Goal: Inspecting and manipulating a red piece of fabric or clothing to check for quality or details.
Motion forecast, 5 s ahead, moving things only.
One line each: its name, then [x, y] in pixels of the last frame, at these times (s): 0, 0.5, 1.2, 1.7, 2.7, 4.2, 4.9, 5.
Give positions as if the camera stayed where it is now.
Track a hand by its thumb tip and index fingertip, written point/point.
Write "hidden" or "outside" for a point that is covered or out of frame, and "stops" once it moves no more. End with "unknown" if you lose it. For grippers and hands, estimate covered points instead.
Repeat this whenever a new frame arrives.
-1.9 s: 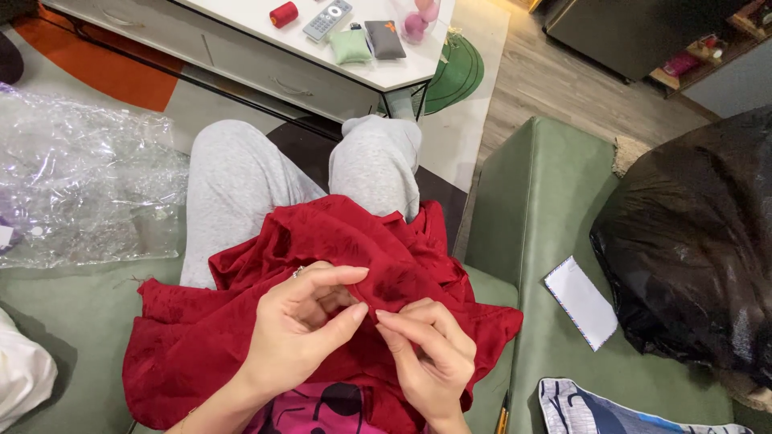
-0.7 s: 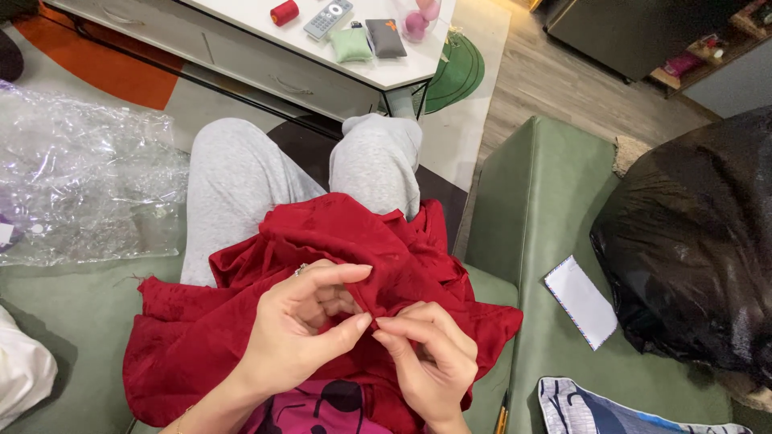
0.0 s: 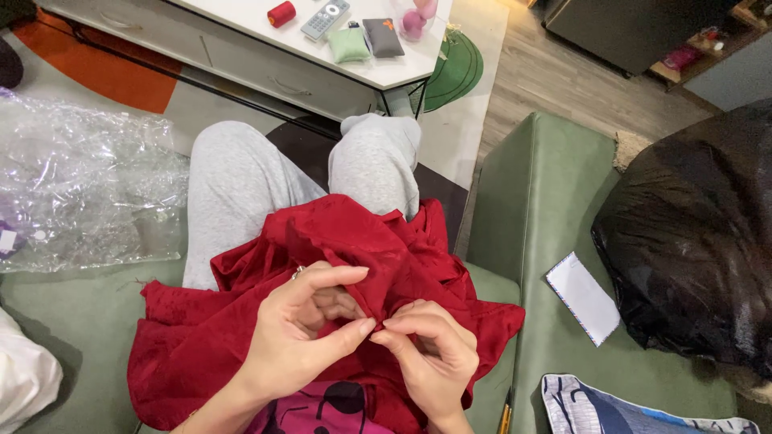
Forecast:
sewing needle with red thread: [379, 325] [370, 312] [370, 314] [367, 318] [369, 329] [369, 312] [370, 319] [369, 319]
left hand: [372, 328]/[364, 275] [358, 314]/[354, 272] [358, 313]/[358, 276] [359, 318]/[358, 277] [361, 327]/[361, 283] [358, 311]/[359, 278] [361, 319]/[359, 274] [359, 318]/[357, 276]
right hand: [373, 332]/[389, 327] [382, 321]/[377, 312] [381, 329]/[380, 316] [379, 333]/[377, 320] [373, 335]/[378, 330] [377, 322]/[376, 313] [381, 327]/[380, 321] [382, 328]/[378, 320]

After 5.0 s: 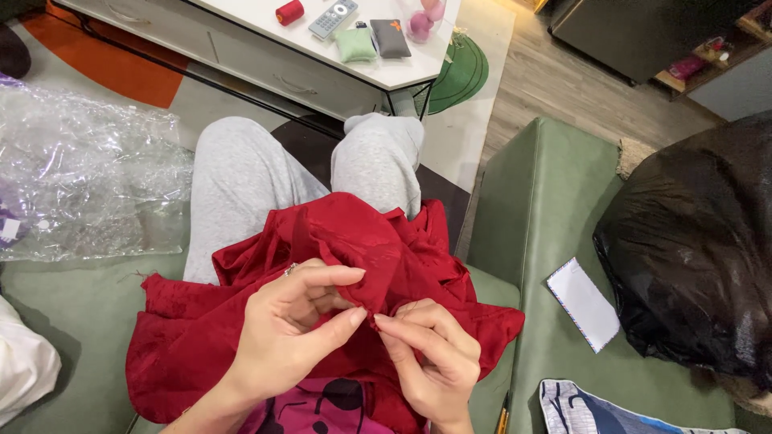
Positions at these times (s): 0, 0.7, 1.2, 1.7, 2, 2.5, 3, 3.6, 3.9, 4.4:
sewing needle with red thread: [372, 317] [372, 332] [373, 331] [377, 335] [385, 315] [393, 312] [502, 301] [541, 299] [574, 292] [577, 285]
left hand: [361, 316]/[360, 274] [364, 328]/[368, 277] [364, 327]/[364, 283] [366, 336]/[370, 285] [377, 319]/[386, 284] [386, 324]/[403, 294] [390, 332]/[402, 314] [400, 338]/[391, 337] [392, 324]/[382, 330] [389, 323]/[381, 329]
right hand: [384, 327]/[381, 318] [385, 333]/[381, 331] [377, 332]/[381, 332] [381, 334]/[385, 333] [391, 319]/[392, 314] [396, 312]/[401, 305] [524, 297]/[518, 304] [550, 296]/[546, 306] [578, 294]/[573, 298] [588, 284]/[588, 295]

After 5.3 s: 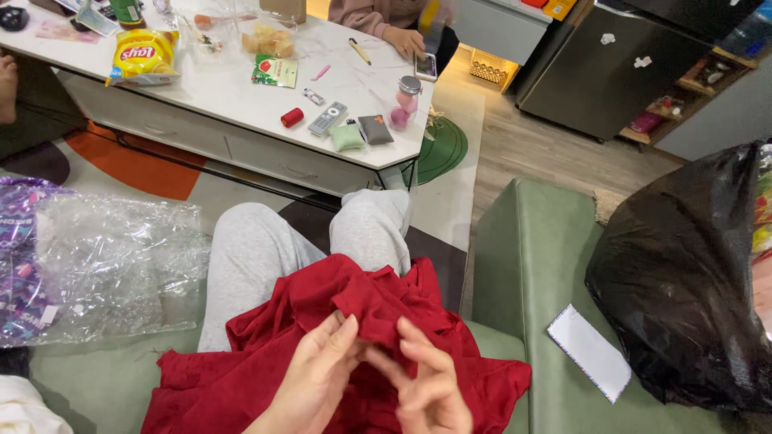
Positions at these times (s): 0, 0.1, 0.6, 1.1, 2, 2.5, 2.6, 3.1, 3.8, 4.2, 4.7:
red satin garment: [350, 332] [347, 333] [355, 345] [343, 352] [336, 339] stops
sewing needle with red thread: hidden hidden hidden [399, 375] [357, 344] [354, 348] [354, 349] [354, 350] [354, 358] [355, 360] [357, 365]
left hand: [354, 321]/[372, 316] [357, 325]/[378, 318] [376, 284]/[381, 295] [341, 306]/[346, 295] [346, 350]/[344, 328] [345, 357]/[343, 319] [346, 358]/[343, 321] [347, 357]/[344, 319] [348, 365]/[344, 327] [348, 366]/[346, 328] [350, 371]/[341, 340]
right hand: [408, 400]/[403, 410] [394, 374]/[391, 391] [434, 396]/[428, 402] [405, 361]/[404, 366] [365, 350]/[363, 339] [369, 357]/[361, 345] [369, 357]/[361, 346] [363, 363]/[361, 349] [364, 363]/[360, 355] [368, 362]/[363, 359] [360, 367]/[365, 362]

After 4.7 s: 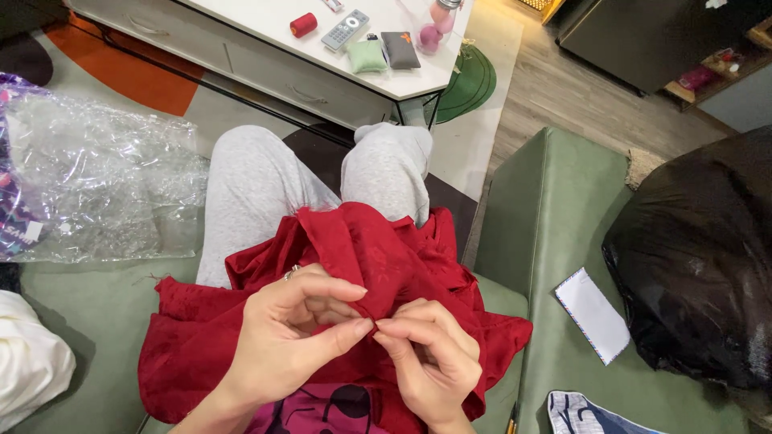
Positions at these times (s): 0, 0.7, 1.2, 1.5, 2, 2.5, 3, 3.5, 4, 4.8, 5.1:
left hand: [365, 330]/[358, 296] [364, 316]/[363, 273] [362, 319]/[361, 275] [361, 321]/[362, 281] [366, 326]/[362, 280] [361, 324]/[360, 285] [362, 326]/[362, 281] [364, 329]/[367, 283] [363, 330]/[361, 293] [366, 332]/[357, 284] [356, 318]/[353, 281]

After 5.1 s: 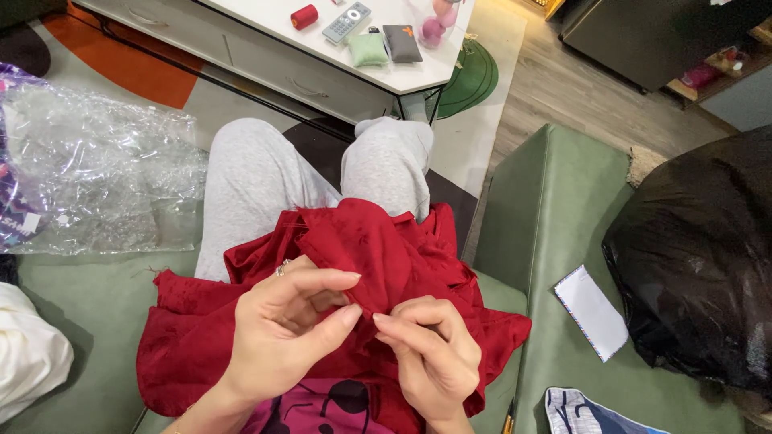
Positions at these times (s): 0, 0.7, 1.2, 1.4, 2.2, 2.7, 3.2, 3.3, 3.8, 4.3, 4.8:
sewing needle with red thread: [372, 319] [371, 326] [372, 330] [373, 336] [397, 294] [398, 300] [467, 301] [488, 303] [576, 295] [531, 281] [551, 273]
left hand: [356, 314]/[354, 277] [359, 322]/[360, 277] [361, 323]/[361, 284] [363, 330]/[366, 280] [368, 295]/[388, 269] [390, 313]/[404, 279] [398, 320]/[410, 303] [408, 329]/[408, 311] [411, 326]/[397, 327] [402, 319]/[392, 329] [388, 327]/[379, 337]
right hand: [384, 321]/[381, 317] [383, 327]/[380, 321] [374, 328]/[380, 327] [377, 330]/[382, 333] [397, 298]/[404, 288] [400, 302]/[404, 302] [491, 293]/[485, 305] [486, 304]/[479, 307] [560, 288]/[548, 299] [534, 276]/[533, 286] [563, 274]/[561, 286]

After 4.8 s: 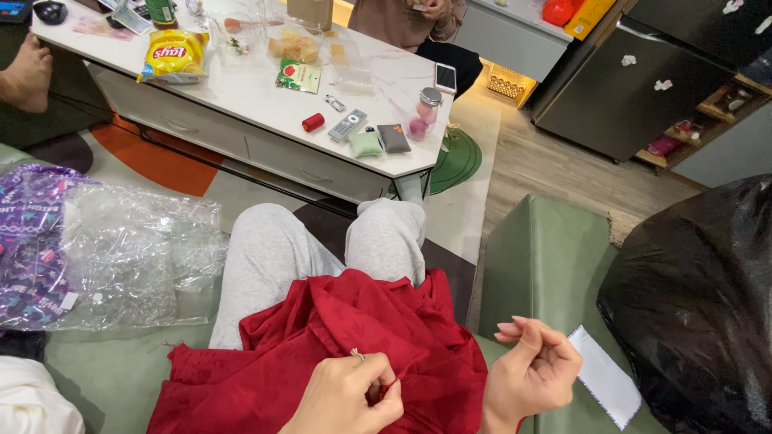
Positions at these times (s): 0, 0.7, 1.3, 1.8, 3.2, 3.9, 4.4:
sewing needle with red thread: [530, 323] hidden hidden [380, 350] [367, 353] stops
left hand: [388, 383]/[381, 393] [380, 347]/[389, 343] [362, 329]/[337, 300] [346, 327]/[351, 314] [362, 358]/[360, 322] stops
right hand: [540, 324]/[540, 335] [405, 401]/[403, 416] [396, 400]/[396, 408] [385, 348]/[385, 347] [375, 359]/[373, 353] stops

